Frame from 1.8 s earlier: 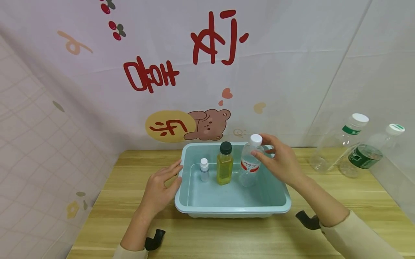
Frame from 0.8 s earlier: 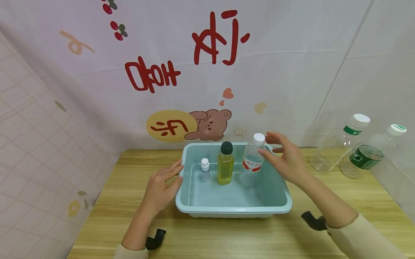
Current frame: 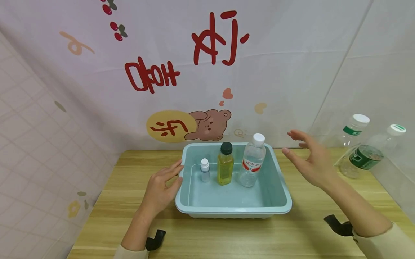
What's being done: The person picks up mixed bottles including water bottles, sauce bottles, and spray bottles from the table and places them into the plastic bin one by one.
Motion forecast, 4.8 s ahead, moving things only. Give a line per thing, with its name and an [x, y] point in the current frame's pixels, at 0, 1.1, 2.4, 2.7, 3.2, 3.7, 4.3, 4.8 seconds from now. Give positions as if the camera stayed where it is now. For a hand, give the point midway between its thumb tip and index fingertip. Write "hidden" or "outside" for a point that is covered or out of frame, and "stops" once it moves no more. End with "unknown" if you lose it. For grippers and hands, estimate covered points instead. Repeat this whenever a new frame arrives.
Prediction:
right hand: [289, 142] [346, 126] [356, 125] [356, 126] [359, 127] [363, 128] [374, 121] [375, 108]

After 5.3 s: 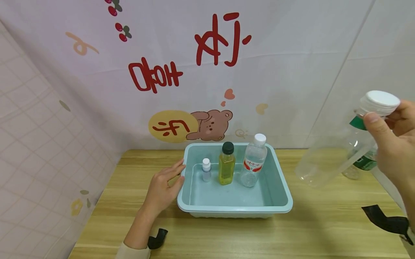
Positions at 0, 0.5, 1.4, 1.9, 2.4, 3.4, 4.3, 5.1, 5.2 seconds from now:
large clear bottle with white cap and green neck sticker: [338, 145] [315, 150] [270, 158] [243, 169] [226, 173] [215, 180] stops

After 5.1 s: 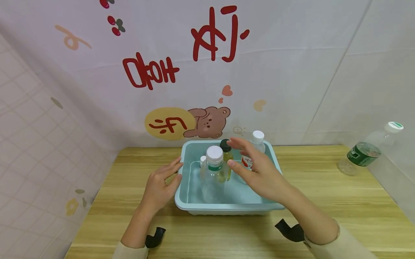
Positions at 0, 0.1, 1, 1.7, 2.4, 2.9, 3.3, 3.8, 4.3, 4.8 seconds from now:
right hand: [230, 151] [233, 150] [278, 152] [333, 142] [383, 123] unknown

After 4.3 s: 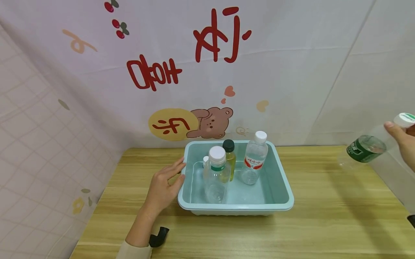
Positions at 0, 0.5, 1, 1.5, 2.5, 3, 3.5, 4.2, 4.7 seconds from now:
clear water bottle with dark green label: [372, 145] [367, 148] [357, 148] [348, 144] [289, 158] [266, 171] [256, 179] [252, 182] [252, 183]
right hand: [395, 122] [393, 126] [386, 121] [379, 115] [314, 132] [279, 152] [262, 164] [255, 167] [254, 169]

